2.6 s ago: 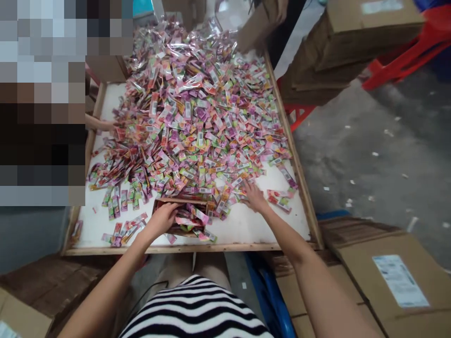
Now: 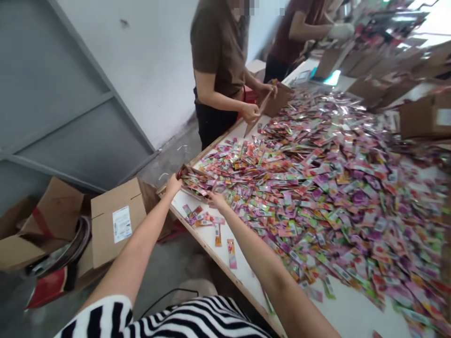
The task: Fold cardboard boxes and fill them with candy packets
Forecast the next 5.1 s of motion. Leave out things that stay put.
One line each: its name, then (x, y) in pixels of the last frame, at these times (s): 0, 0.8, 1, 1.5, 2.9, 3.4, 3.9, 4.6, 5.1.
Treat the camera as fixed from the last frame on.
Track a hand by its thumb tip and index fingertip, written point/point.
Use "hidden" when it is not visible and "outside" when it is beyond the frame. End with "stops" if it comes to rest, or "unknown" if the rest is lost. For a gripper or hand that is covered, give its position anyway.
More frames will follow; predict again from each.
small brown cardboard box: (118, 223) (118, 223) (118, 223) (119, 219) (121, 210) (290, 264) (289, 285) (290, 277) (289, 282)
left hand: (180, 179)/(180, 177) (194, 187)/(197, 185) (177, 203)/(180, 201) (116, 237)/(115, 233) (102, 244)/(95, 243) (242, 222)/(233, 194) (261, 231)/(258, 220) (277, 246)/(274, 237) (268, 255)/(273, 253)
right hand: (207, 192)/(206, 197) (251, 227)/(248, 225) (252, 223)/(251, 218) (219, 204)/(221, 206) (160, 210)/(164, 204) (400, 310)/(380, 299) outside/(345, 325) (293, 312)/(315, 300) (302, 298)/(306, 301)

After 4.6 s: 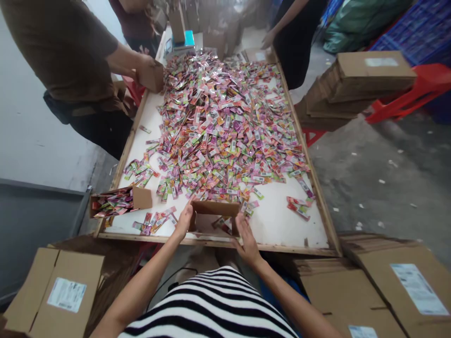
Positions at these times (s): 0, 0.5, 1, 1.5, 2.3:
small brown cardboard box: (214, 220) (220, 221) (219, 217) (222, 219) (154, 235)
left hand: (195, 207)/(199, 198) (200, 216)/(205, 210) (206, 217)/(202, 205) (221, 241)/(226, 214) (145, 255)/(145, 252)
right hand: (229, 239)/(234, 220) (233, 224)/(239, 222) (232, 216)/(238, 209) (231, 210)/(237, 207) (203, 166)/(197, 167)

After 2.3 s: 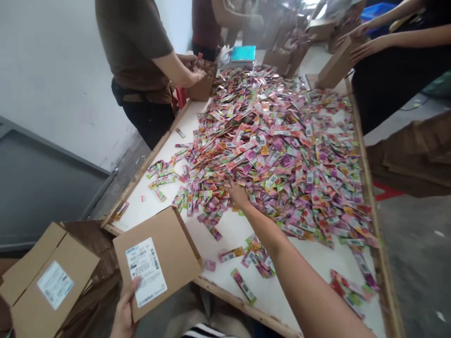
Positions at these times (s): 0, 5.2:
small brown cardboard box: (157, 260) (132, 204)
left hand: (141, 279)/(142, 271) (112, 260)/(126, 237)
right hand: (231, 191)/(224, 189) (229, 283)/(230, 271)

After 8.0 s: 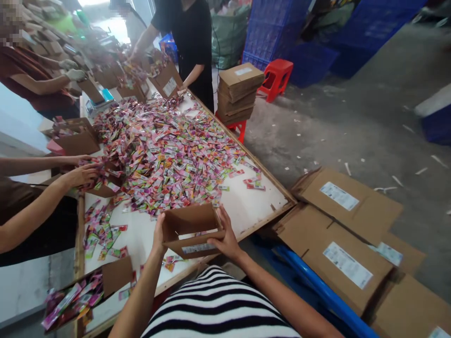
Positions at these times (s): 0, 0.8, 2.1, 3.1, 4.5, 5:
small brown cardboard box: (193, 231) (200, 227) (204, 220) (185, 246) (191, 230) (188, 221)
left hand: (164, 213)/(172, 212) (186, 221)/(178, 216) (190, 222)/(185, 215) (177, 251)/(170, 254) (194, 234)/(192, 237) (193, 222)/(192, 220)
right hand: (207, 239)/(219, 211) (218, 227)/(212, 211) (211, 209)/(217, 204) (194, 220)/(188, 215) unknown

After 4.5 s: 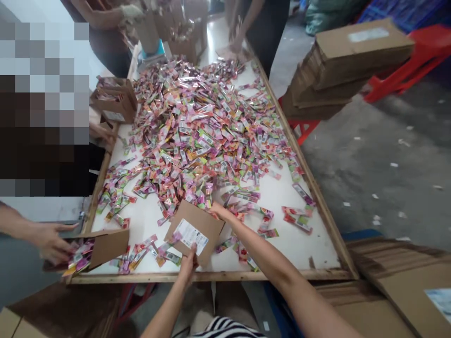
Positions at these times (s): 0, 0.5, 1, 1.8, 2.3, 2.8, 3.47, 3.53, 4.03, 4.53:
small brown cardboard box: (194, 233) (189, 235) (198, 225) (196, 227) (196, 225) (192, 228) (186, 230) (184, 233) (116, 241) (73, 255)
bunch of colorful candy packets: hidden (167, 209) (201, 216) (192, 223) (196, 223) (191, 223) (185, 226) (182, 229) (118, 235) (75, 246)
left hand: (195, 242)/(193, 240) (197, 240)/(198, 230) (194, 227)/(200, 218) (197, 230)/(197, 222) (173, 229)/(163, 216) (192, 239)/(192, 237) (176, 227)/(182, 228) (173, 226)/(180, 229) (97, 256)/(105, 258) (65, 269)/(51, 270)

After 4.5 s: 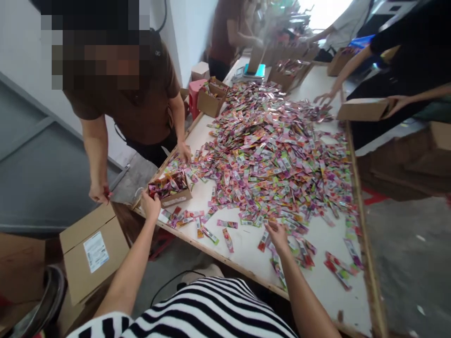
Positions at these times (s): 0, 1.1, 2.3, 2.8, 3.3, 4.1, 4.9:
small brown cardboard box: hidden outside (283, 240) (245, 220) (245, 222) (232, 232) (236, 232)
left hand: (158, 195)/(148, 190) outside (252, 201)/(253, 199) (232, 189)/(226, 190) (235, 202)/(233, 199) (217, 214)/(220, 215) (226, 231)/(228, 220)
right hand: (267, 223)/(268, 224) outside (298, 267)/(336, 268) (242, 235)/(270, 228) (244, 239)/(245, 230) (246, 230)/(254, 222) (246, 231)/(252, 227)

